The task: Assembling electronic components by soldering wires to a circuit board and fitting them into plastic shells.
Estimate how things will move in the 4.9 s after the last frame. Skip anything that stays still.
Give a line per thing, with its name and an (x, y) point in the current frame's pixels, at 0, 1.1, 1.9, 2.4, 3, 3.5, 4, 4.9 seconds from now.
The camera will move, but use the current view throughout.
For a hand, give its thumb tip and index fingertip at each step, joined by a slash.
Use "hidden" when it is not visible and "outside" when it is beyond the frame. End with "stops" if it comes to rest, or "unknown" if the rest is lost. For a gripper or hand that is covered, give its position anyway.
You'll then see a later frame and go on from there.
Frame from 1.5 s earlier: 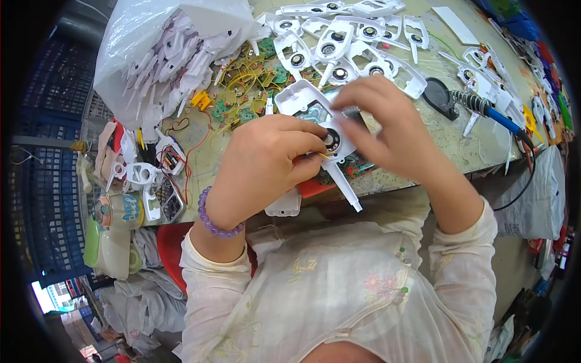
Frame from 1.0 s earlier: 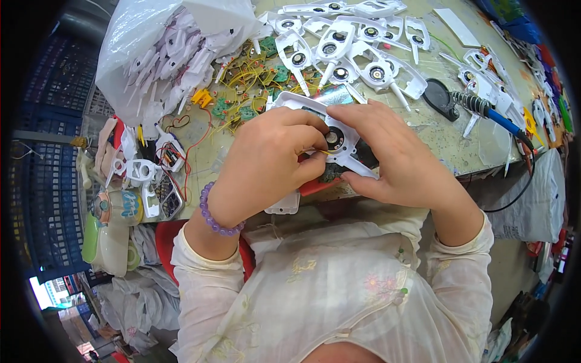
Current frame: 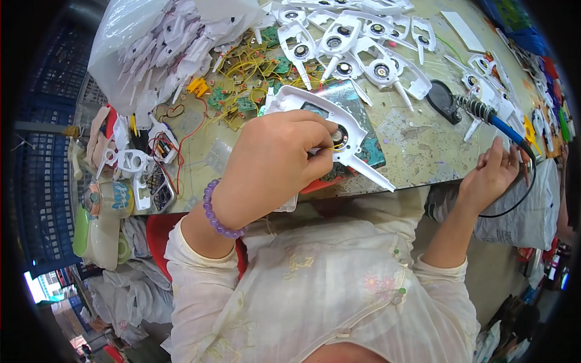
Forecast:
blue and black soldering iron: (497, 122) (433, 197) (400, 226) (424, 159) (413, 153) (443, 188) (431, 193) (429, 185)
left hand: (322, 150)/(322, 142) (320, 152)/(321, 145) (321, 151)/(318, 147) (321, 151)/(324, 142) (309, 156)/(308, 148) (320, 152)/(318, 147) stops
right hand: (497, 139)/(506, 140) (477, 247)/(473, 209) (408, 273)/(422, 252) (427, 227)/(446, 189) (419, 217)/(434, 178) (488, 242)/(480, 200) (479, 246)/(463, 208) (481, 226)/(459, 197)

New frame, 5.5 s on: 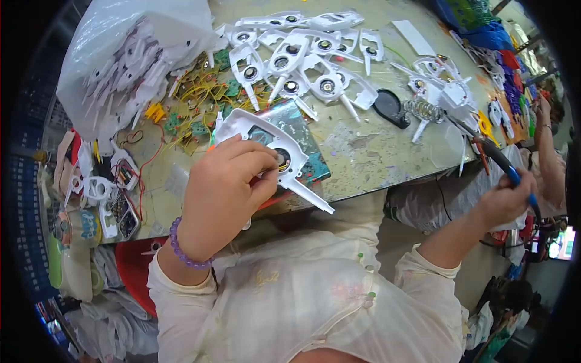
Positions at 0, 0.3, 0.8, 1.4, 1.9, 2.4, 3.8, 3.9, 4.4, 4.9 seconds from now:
white front shell with speaker: (281, 156) (281, 156) (268, 157) (239, 168) (230, 163) (228, 187) (159, 292) (177, 286) (193, 285) hidden
white plastic back shell: (246, 224) (246, 224) (246, 224) (227, 199) (222, 182) (228, 198) (162, 295) (181, 289) (195, 288) hidden
green circuit board with yellow wires: hidden hidden hidden (220, 180) (228, 179) (238, 201) hidden hidden hidden hidden
blue and black soldering iron: (500, 161) (455, 117) (447, 120) stops
left hand: (271, 172)/(269, 168) (275, 174)/(271, 169) (269, 221)/(254, 185) (219, 177)/(214, 159) (209, 160)/(212, 142) (217, 171)/(220, 157) (160, 268)/(164, 274) (169, 272)/(174, 274) (123, 259)/(118, 266) (140, 78)/(140, 72)
right hand: (520, 169)/(516, 167) (455, 110)/(458, 110) (308, 223)/(294, 210) (179, 128)/(188, 120) (213, 109)/(218, 110) (198, 133)/(191, 118) (342, 211)/(346, 139) (335, 205)/(339, 141) (358, 195)/(357, 148) (360, 182)/(355, 157)

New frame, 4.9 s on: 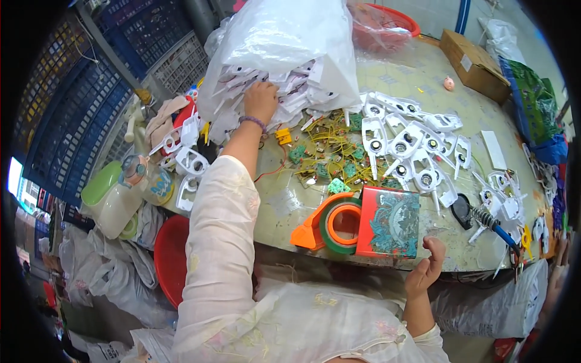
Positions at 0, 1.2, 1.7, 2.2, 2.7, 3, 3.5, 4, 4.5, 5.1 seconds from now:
white plastic back shell: hidden (339, 218) (346, 204) stops
green circuit board with yellow wires: hidden (323, 171) (323, 171) (312, 168) (360, 232) (393, 211) (405, 210) (391, 216) stops
left hand: (275, 96)/(276, 91) (322, 253)/(329, 234) (310, 175)/(307, 163) (307, 167)/(303, 164) (336, 229)/(335, 226) (354, 275)/(356, 268) (366, 207)/(373, 200) (371, 225)/(374, 213) (368, 231)/(372, 223) (369, 235)/(369, 229)
right hand: (425, 260)/(427, 241) (364, 237)/(354, 226) (388, 235)/(401, 215) (386, 231)/(397, 207) (388, 229)/(375, 208) (399, 220)/(406, 191) (409, 217)/(413, 199) (393, 235)/(398, 225) (383, 242)/(388, 237) (388, 238)/(395, 229)

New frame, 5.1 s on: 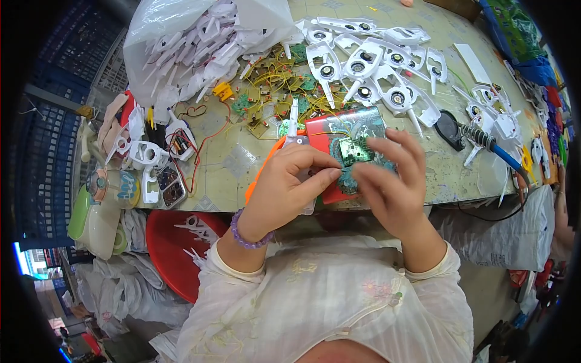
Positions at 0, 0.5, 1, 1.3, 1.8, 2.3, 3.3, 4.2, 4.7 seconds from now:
blue and black soldering iron: (498, 152) (498, 152) (498, 152) (500, 147) (450, 222) (415, 214) (443, 200) (371, 122) (376, 127)
right hand: (361, 175)/(365, 163) (355, 159)/(358, 129) (494, 165)/(500, 168) (509, 144)/(508, 143) (498, 274)/(486, 244) (450, 269)/(447, 236) (477, 246)/(474, 219) (364, 152)/(366, 135) (364, 152)/(365, 135)

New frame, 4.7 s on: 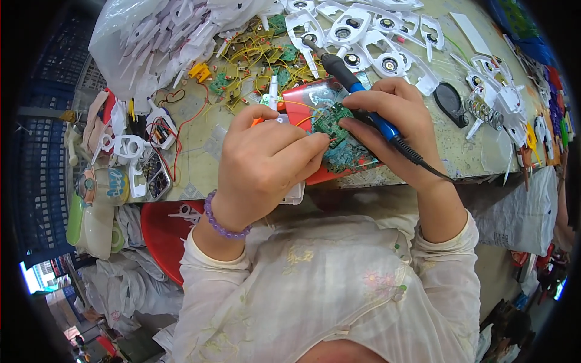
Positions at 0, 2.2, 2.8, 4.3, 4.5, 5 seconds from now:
blue and black soldering iron: (361, 93) hidden (444, 193) (505, 131) stops
green circuit board with yellow wires: (333, 123) (343, 124) (342, 125) (269, 140) (262, 158) (268, 172)
left hand: (313, 148)/(320, 140) (313, 159)/(322, 144) (313, 158)/(322, 144) (269, 159)/(260, 100) (256, 180)/(245, 128) (262, 191)/(258, 146)

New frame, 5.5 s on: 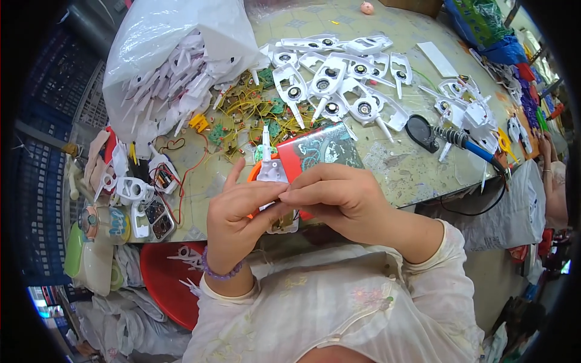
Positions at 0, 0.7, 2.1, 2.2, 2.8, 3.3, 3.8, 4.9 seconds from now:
blue and black soldering iron: (472, 146) (472, 146) (472, 146) (472, 146) (472, 146) (497, 157) (419, 191) (404, 188)
green circuit board with yellow wires: (284, 216) (268, 208) (269, 200) hidden hidden hidden hidden hidden
white front shell with speaker: (326, 81) (328, 77) (322, 165) stops
left hand: (281, 204)/(283, 189) (264, 195)/(263, 182) (284, 191)/(281, 184) (294, 187)/(290, 181) (309, 186)/(309, 186) stops
right hand: (301, 209)/(287, 198) (337, 98)/(321, 97) (335, 228)/(329, 222) (346, 225)/(333, 217) (471, 168)/(475, 166) (521, 165)/(516, 160) (483, 204)/(464, 183) (467, 197)/(448, 179)

